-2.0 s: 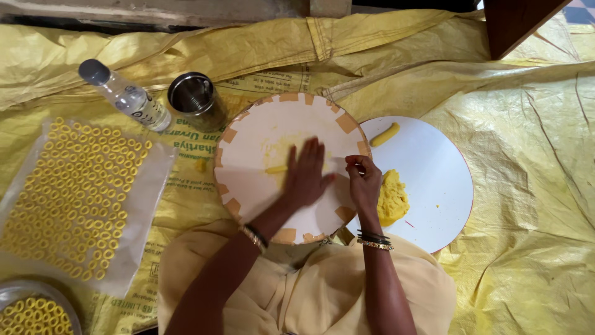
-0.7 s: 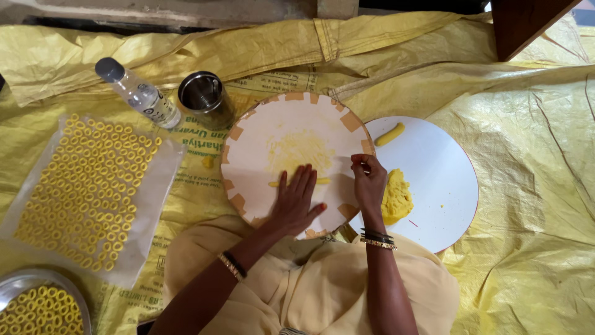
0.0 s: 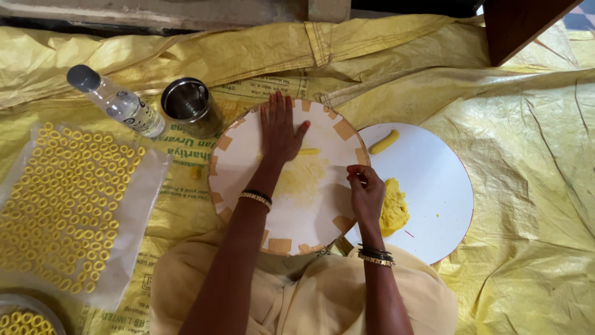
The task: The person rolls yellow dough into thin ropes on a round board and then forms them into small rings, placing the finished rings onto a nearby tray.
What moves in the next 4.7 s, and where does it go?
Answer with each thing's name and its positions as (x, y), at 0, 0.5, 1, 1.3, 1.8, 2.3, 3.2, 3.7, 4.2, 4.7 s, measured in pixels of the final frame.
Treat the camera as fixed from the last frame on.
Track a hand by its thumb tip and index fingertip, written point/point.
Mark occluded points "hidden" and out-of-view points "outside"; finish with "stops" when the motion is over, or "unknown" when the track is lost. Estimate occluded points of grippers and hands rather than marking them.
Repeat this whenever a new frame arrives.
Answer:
thin yellow dough rope: (289, 152) (291, 188) (291, 171) (290, 152) (289, 195) (290, 159) (288, 189) (290, 150) (289, 188) (290, 156)
left hand: (308, 122)/(286, 96) (322, 210)/(314, 175) (331, 160)/(313, 131) (328, 117)/(306, 90) (336, 229)/(323, 190) (336, 135)/(315, 107) (319, 203)/(303, 169) (315, 114)/(293, 89) (318, 203)/(301, 167) (290, 126)/(267, 101)

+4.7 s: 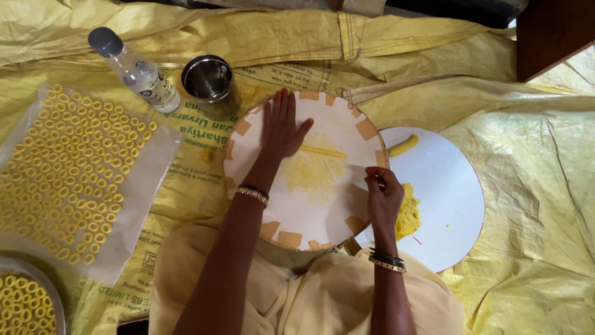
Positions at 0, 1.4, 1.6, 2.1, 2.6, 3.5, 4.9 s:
thin yellow dough rope: (308, 149) (306, 154) (301, 172) (302, 157) (301, 166) (302, 150) (305, 183)
left hand: (312, 119)/(291, 91) (320, 136)/(305, 104) (315, 180)/(306, 146) (338, 145)/(318, 115) (339, 177)/(330, 143) (355, 131)/(337, 101) (360, 223)/(355, 186)

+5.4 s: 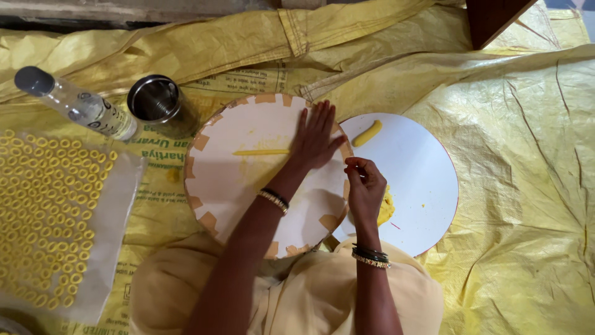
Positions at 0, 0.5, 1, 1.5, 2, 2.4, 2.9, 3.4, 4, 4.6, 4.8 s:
thin yellow dough rope: (280, 152) (280, 186) (283, 156) (279, 174) (283, 156) (283, 164) (284, 166) (283, 149) (285, 163) (281, 165) (282, 182)
left hand: (344, 136)/(330, 105) (339, 216)/(327, 178) (346, 141)/(325, 111) (319, 196)/(303, 159) (321, 148)/(304, 116) (321, 167)/(301, 135) (317, 175)/(301, 141) (294, 145)/(275, 117) (293, 171)/(275, 138) (291, 177)/(270, 144) (288, 210)/(269, 175)
right hand: (351, 167)/(348, 161) (350, 166)/(347, 158) (353, 166)/(350, 159) (349, 165)/(347, 160) (348, 168)/(345, 162) (346, 167)/(344, 161) (344, 169)/(341, 163) (343, 168)/(340, 161) stops

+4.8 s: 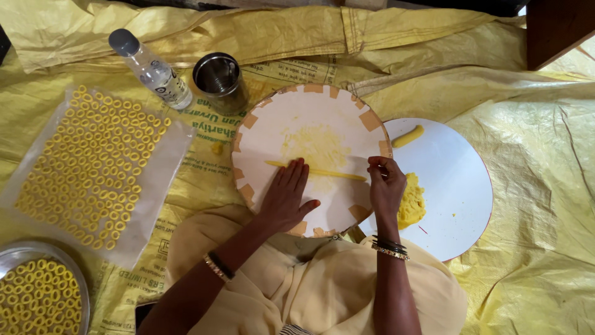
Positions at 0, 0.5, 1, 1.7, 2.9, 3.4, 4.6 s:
thin yellow dough rope: (315, 171) (319, 144) (315, 176) (313, 137) (311, 157) (309, 159) (307, 140)
left hand: (317, 199)/(304, 163) (315, 112)/(295, 85) (298, 187)/(288, 152) (306, 104)/(285, 79) (312, 155)/(301, 124) (331, 154)/(313, 123) (337, 109)/(314, 83)

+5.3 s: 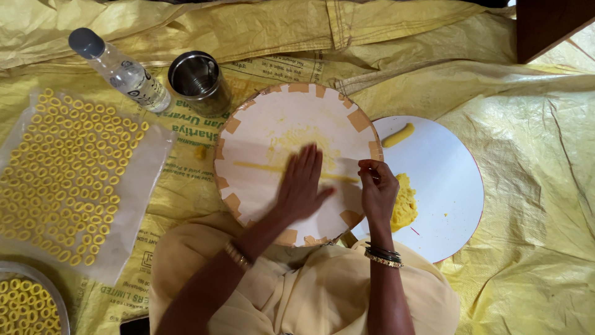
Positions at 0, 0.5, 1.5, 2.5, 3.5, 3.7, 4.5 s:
thin yellow dough rope: (297, 172) (298, 152) (300, 161) (301, 158) (302, 170) (303, 167) (307, 171)
left hand: (334, 189)/(316, 150) (351, 164)/(337, 128) (353, 190)/(342, 152) (367, 177)/(357, 143) (373, 210)/(365, 171) (377, 199)/(370, 161) (382, 208)/(373, 170)
right hand: (364, 170)/(362, 164) (368, 169)/(366, 162) (376, 167)/(374, 160) (373, 181)/(376, 172) (406, 168)/(370, 168) (407, 168)/(371, 167) (413, 171)/(371, 166)

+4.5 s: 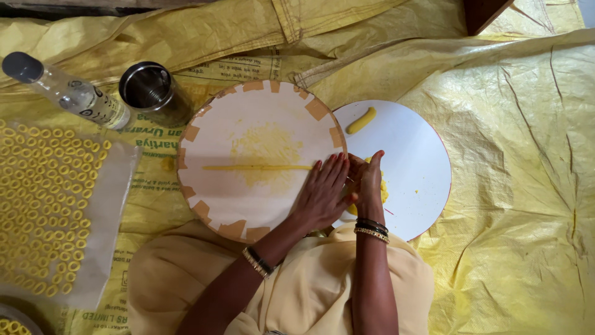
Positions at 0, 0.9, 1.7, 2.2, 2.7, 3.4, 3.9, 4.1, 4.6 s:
thin yellow dough rope: (273, 167) (277, 142) (269, 147) (244, 150) (244, 150) (244, 150) (248, 151) (261, 155) (261, 149)
short thin yellow dough strand: hidden hidden (317, 147) (302, 132) (258, 125) (250, 103) stops
left hand: (356, 194)/(343, 158) (280, 146)/(276, 128) (283, 148)/(280, 142) (302, 149)/(294, 127) (260, 112)/(264, 105) (274, 132)/(272, 117) (278, 156)/(276, 152) (290, 159)/(289, 152) (312, 161)/(299, 130)
right hand: (383, 153)/(344, 154) (341, 144)/(343, 136) (287, 148)/(287, 139) (301, 130)/(300, 124) (316, 132)/(313, 126) (321, 132)/(317, 128) (317, 143)/(313, 139) (323, 155)/(320, 151) (347, 146)/(346, 141)

